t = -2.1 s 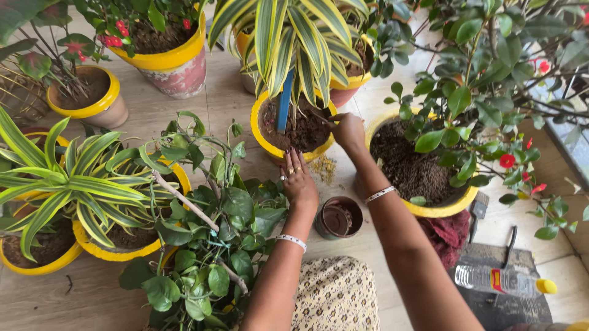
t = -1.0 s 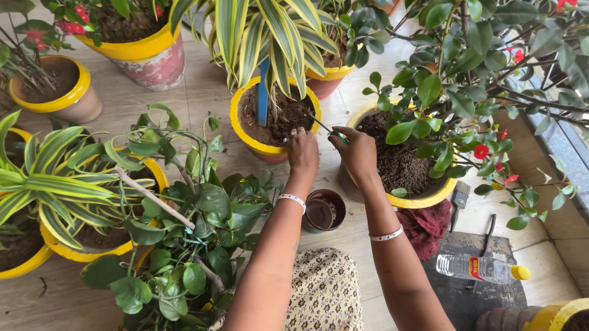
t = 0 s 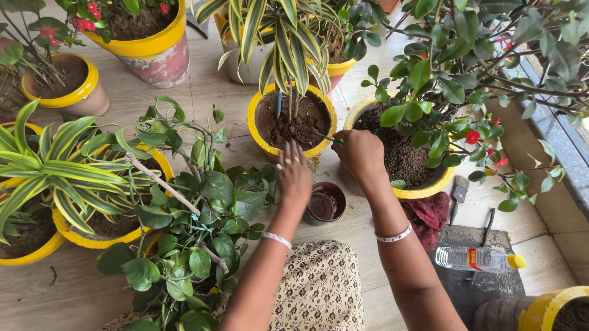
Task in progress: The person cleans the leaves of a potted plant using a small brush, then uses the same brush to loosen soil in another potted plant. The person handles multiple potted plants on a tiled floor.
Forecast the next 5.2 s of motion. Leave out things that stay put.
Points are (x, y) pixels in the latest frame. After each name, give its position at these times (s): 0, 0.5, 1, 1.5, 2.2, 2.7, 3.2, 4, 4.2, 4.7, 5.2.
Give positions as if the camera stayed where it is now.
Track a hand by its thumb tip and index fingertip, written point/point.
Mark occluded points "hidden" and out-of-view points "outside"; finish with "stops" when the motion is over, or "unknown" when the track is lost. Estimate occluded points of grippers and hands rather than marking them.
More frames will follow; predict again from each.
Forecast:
green-handled screwdriver-like tool: (333, 140) (330, 140) (328, 143) (331, 145) (320, 152) (319, 157) (300, 152) (288, 146) (287, 142) (292, 129) (298, 115)
left hand: (300, 164)/(295, 143) (312, 179)/(299, 150) (305, 178)/(298, 150) (305, 175)/(297, 152) (303, 180)/(295, 153) (305, 182)/(296, 155) (309, 183)/(298, 157) (316, 174)/(302, 161) (312, 173)/(303, 161) (314, 174)/(299, 156) (313, 183)/(304, 156)
right hand: (334, 147)/(336, 139) (330, 148)/(334, 142) (329, 151)/(334, 145) (331, 152)/(336, 146) (319, 158)/(326, 151) (320, 161)/(326, 154) (299, 154)/(301, 150) (291, 151)/(293, 151) (289, 147)/(291, 147) (294, 151)/(295, 146) (293, 125)/(301, 111)

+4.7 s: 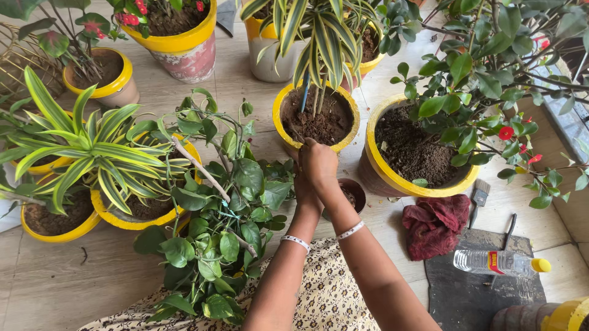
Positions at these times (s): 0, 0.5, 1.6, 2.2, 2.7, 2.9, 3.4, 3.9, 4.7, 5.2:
green-handled screwdriver-like tool: (305, 124) (312, 109) hidden hidden hidden hidden hidden (318, 91) (306, 111) (339, 111)
right hand: (305, 146)/(306, 141) (306, 119)/(315, 105) (314, 102)/(319, 81) (319, 100)/(323, 79) (316, 99)/(319, 87) (314, 97)/(317, 86) (314, 99)/(320, 76) (315, 99)/(320, 83) (311, 116)/(312, 102) (332, 114)/(338, 105)

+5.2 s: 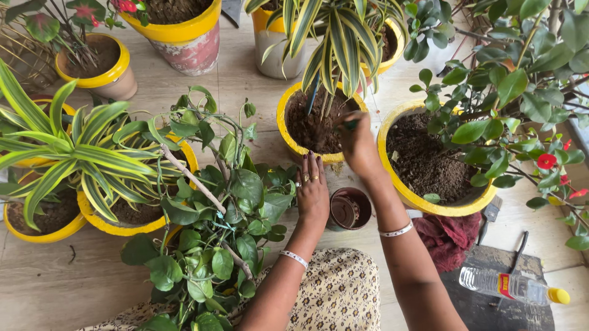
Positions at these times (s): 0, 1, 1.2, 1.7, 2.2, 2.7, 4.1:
green-handled screwdriver-like tool: (348, 126) (368, 158) (379, 148) (387, 133) (374, 133) (380, 125) (379, 126)
right hand: (340, 129)/(347, 120) (366, 156)/(378, 157) (379, 147)/(393, 145) (390, 133)/(404, 129) (379, 133)/(387, 126) (384, 124)/(393, 119) (385, 122)/(396, 117)

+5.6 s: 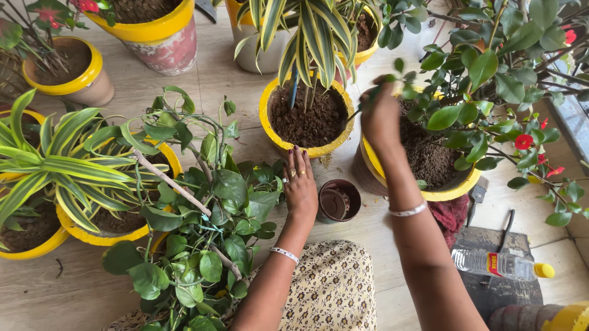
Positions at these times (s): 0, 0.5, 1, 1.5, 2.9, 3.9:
green-handled screwdriver-like tool: (362, 107) (358, 102) (357, 103) (359, 104) (347, 116) (352, 115)
right hand: (368, 96)/(377, 84) (357, 97)/(368, 84) (357, 94)/(367, 80) (360, 94)/(373, 81) (341, 114)/(353, 102) (350, 111)/(362, 98)

